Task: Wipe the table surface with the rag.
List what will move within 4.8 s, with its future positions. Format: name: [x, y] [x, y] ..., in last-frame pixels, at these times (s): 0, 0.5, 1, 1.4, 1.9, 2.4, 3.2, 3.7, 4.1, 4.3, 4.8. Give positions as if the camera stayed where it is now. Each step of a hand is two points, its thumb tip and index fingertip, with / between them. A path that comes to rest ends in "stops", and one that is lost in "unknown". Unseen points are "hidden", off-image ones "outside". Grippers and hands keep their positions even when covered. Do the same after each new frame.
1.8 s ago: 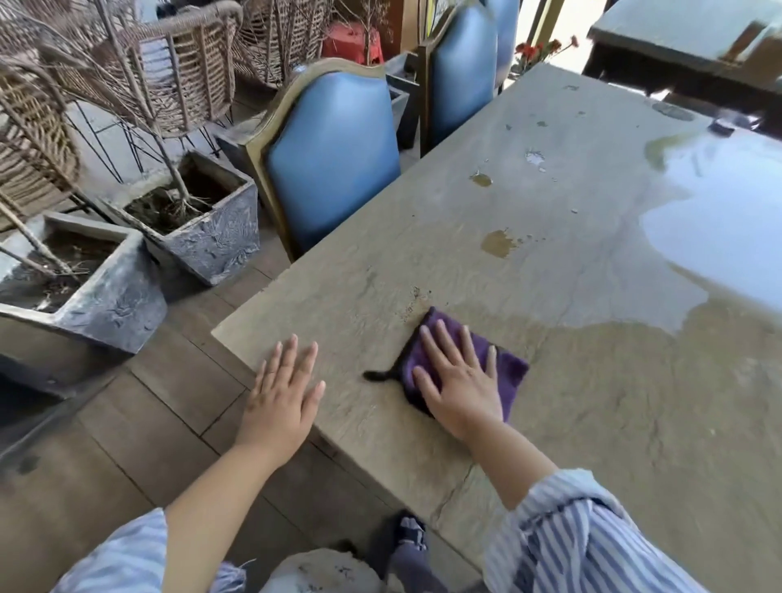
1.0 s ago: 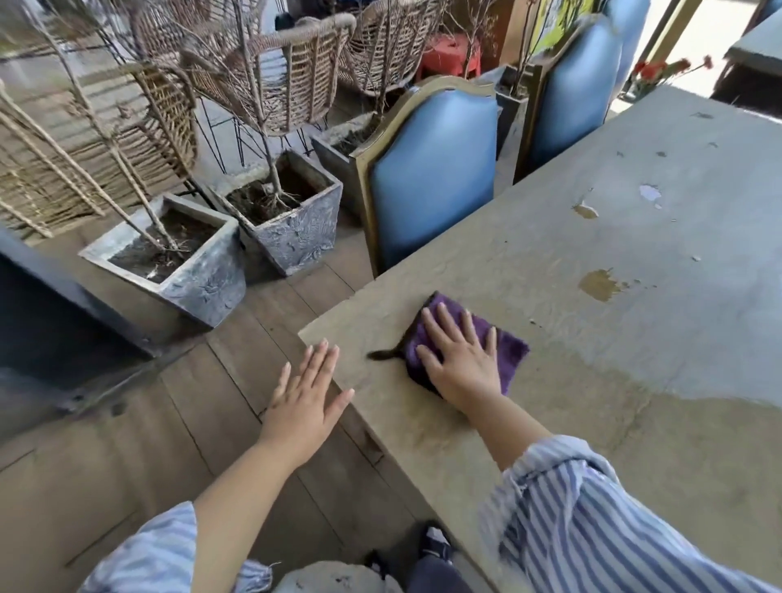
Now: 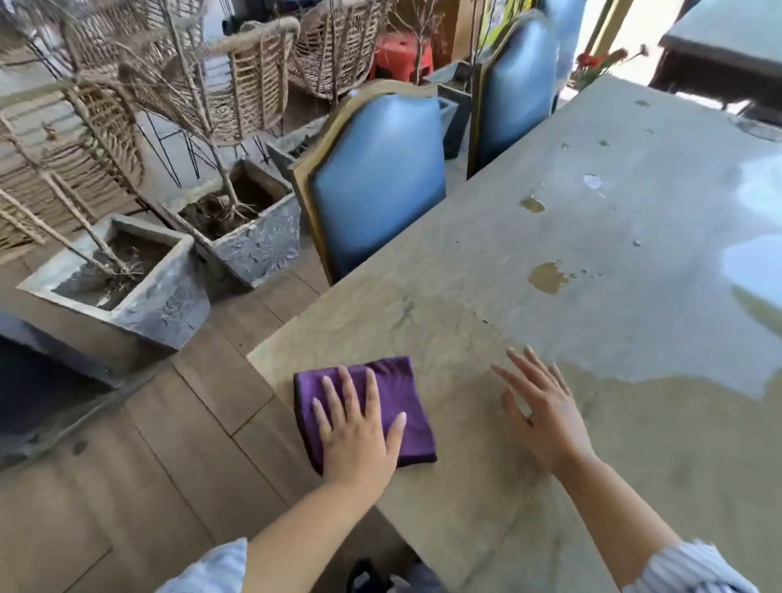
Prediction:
purple rag with black trim: [364, 412] [424, 325] [444, 314] [433, 299] [447, 289] [453, 276] [539, 313] [587, 312] [597, 299] [584, 353] [471, 266]
left hand: [396, 404]/[367, 403] [472, 326]/[441, 288] [501, 323]/[469, 279] [475, 309]/[457, 271] [485, 307]/[475, 267] [488, 295]/[487, 258] [576, 339]/[591, 303] [630, 336]/[635, 298] [646, 324]/[645, 285] [626, 386]/[639, 347] [503, 284]/[504, 251]
right hand: [502, 389]/[493, 363] [549, 375]/[552, 342] [576, 370]/[590, 341] [607, 364]/[615, 336] [598, 327]/[614, 306] [605, 325]/[613, 308] [651, 320]/[650, 313] [703, 348]/[703, 341] [729, 347]/[725, 343] [729, 345]/[725, 338] [581, 274]/[595, 261]

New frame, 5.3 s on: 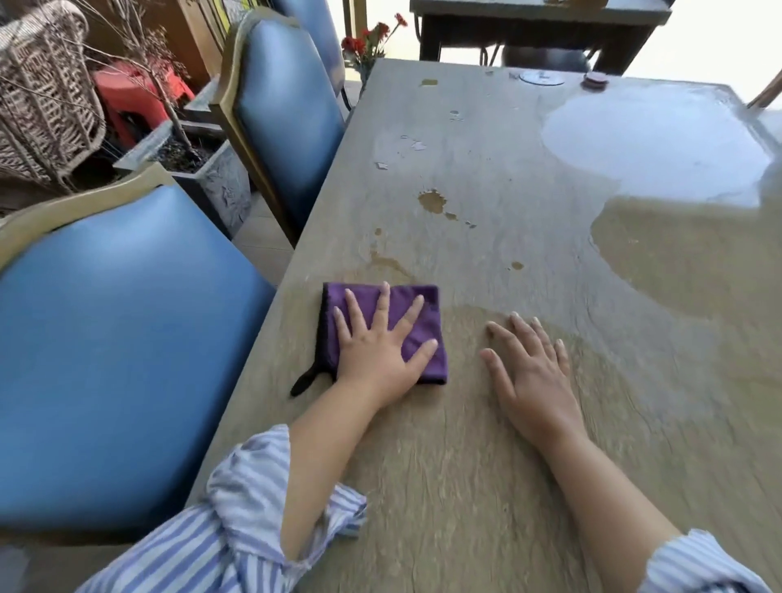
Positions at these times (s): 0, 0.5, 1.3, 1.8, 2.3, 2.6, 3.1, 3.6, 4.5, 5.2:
purple rag with black trim: [382, 333] [405, 325] [457, 276] [478, 313] outside outside outside outside outside [750, 189]
left hand: [434, 341]/[418, 293] [454, 339]/[444, 288] [508, 278]/[483, 242] [533, 315]/[504, 274] outside outside outside outside outside [768, 167]/[719, 161]
right hand: [486, 351]/[490, 322] [496, 350]/[500, 317] [645, 371]/[626, 340] [672, 365]/[649, 337] outside outside outside outside outside outside/[774, 79]

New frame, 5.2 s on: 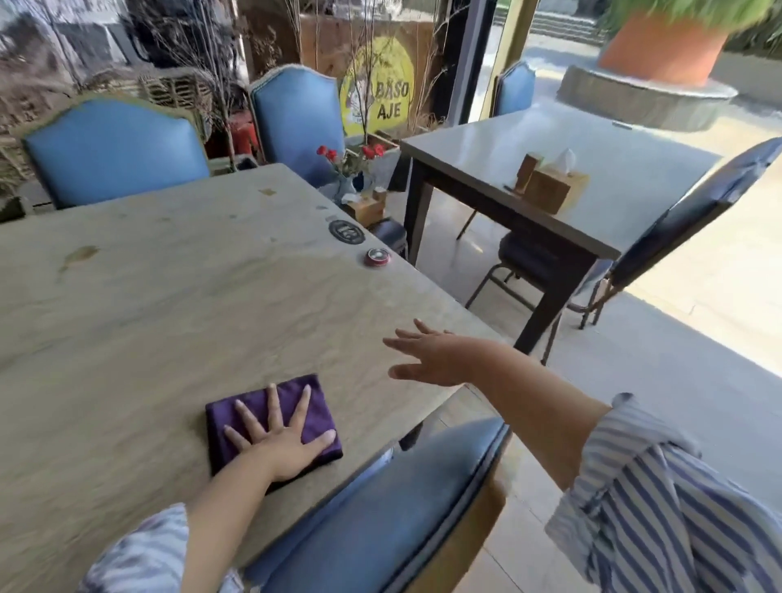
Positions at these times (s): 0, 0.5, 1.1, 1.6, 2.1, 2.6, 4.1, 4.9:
purple rag with black trim: [272, 430] [384, 341] [349, 296] [332, 278] [243, 236] [269, 235] [228, 211] [211, 219]
left hand: [337, 431]/[309, 386] [428, 325]/[388, 307] [378, 275]/[340, 270] [345, 252]/[314, 257] [254, 215]/[226, 220] [283, 224]/[253, 229] [243, 196]/[215, 195] [227, 203]/[198, 204]
right hand: [388, 369]/[384, 334] [460, 305]/[440, 282] [413, 246]/[393, 238] [355, 224]/[337, 217] [291, 206]/[275, 214] [295, 191]/[272, 197] [277, 167]/[264, 175] [210, 186]/[193, 193]

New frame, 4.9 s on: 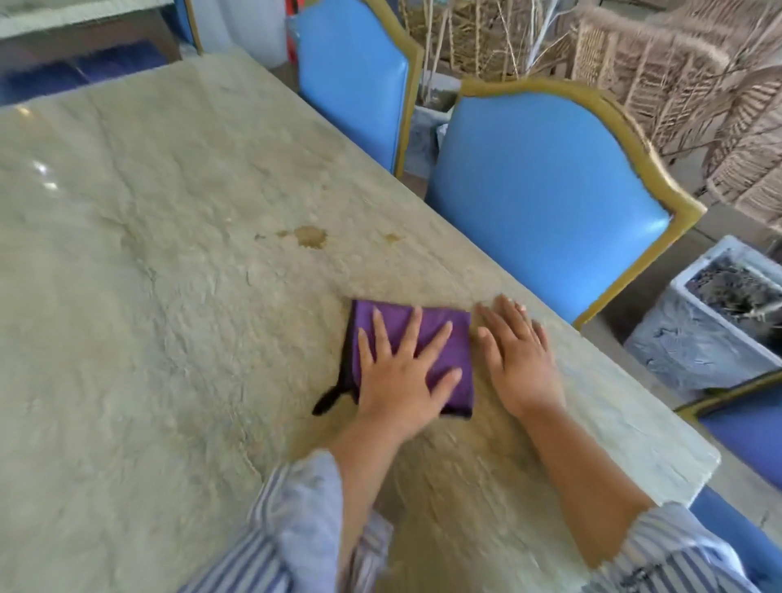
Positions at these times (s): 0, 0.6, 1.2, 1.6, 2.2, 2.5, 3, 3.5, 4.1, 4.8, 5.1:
purple rag with black trim: [409, 357] [349, 394] [221, 256] [204, 276] [318, 279] [354, 283] [276, 341] [305, 281] [259, 254] [278, 204] [394, 250]
left hand: [458, 372]/[446, 323] [400, 407]/[389, 353] [267, 242]/[244, 221] [250, 264]/[226, 237] [365, 275]/[345, 243] [396, 282]/[380, 245] [323, 343]/[304, 298] [348, 285]/[337, 245] [300, 251]/[283, 220] [319, 197]/[299, 176] [436, 252]/[426, 218]
right hand: [483, 330]/[482, 304] [483, 322]/[484, 313] [387, 277]/[401, 254] [386, 276]/[400, 254] [466, 290]/[471, 275] [482, 294]/[486, 279] [438, 287]/[450, 271] [384, 244]/[397, 231] [396, 241]/[395, 231] [402, 231]/[401, 221] [489, 298]/[488, 277]

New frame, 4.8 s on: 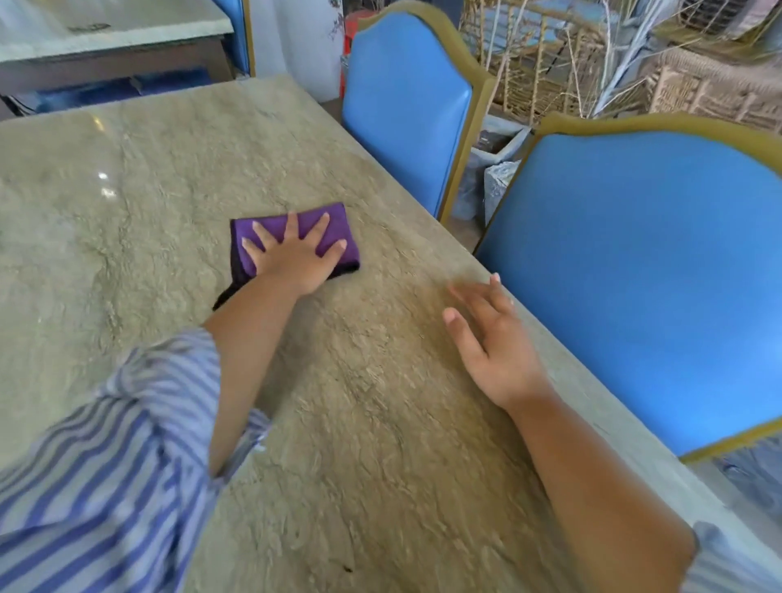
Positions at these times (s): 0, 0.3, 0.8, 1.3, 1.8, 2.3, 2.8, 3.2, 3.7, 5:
purple rag with black trim: [293, 246] [432, 322] outside outside outside hidden hidden hidden hidden hidden
left hand: [344, 242]/[323, 213] [492, 334]/[480, 285] outside outside outside unknown
right hand: [450, 306]/[447, 286] [578, 427]/[573, 389] outside outside unknown

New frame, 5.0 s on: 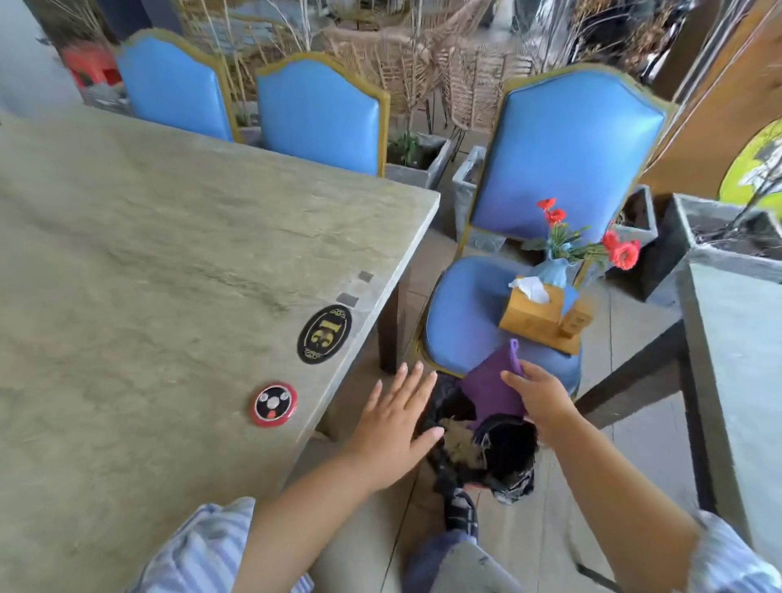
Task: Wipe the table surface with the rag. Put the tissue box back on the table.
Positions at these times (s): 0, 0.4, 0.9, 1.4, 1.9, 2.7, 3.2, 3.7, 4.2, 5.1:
purple rag with black trim: [495, 385] [474, 307] [458, 322] [458, 322] [458, 322] [458, 322] [458, 322] hidden hidden hidden
wooden tissue box with toothpick holder: [540, 317] [540, 317] [540, 317] [538, 319] [535, 325] [469, 427] [204, 469] outside outside outside
left hand: [443, 422]/[433, 367] [469, 328]/[446, 302] [466, 346]/[455, 323] [518, 292]/[498, 295] [516, 295]/[508, 302] [402, 432]/[397, 423] outside/[32, 511] outside outside outside
right hand: [498, 376]/[495, 368] [479, 306]/[473, 293] [509, 343]/[508, 344] [586, 299]/[576, 310] [592, 307]/[576, 322] [595, 441]/[557, 436] [289, 502]/[301, 502] outside outside outside

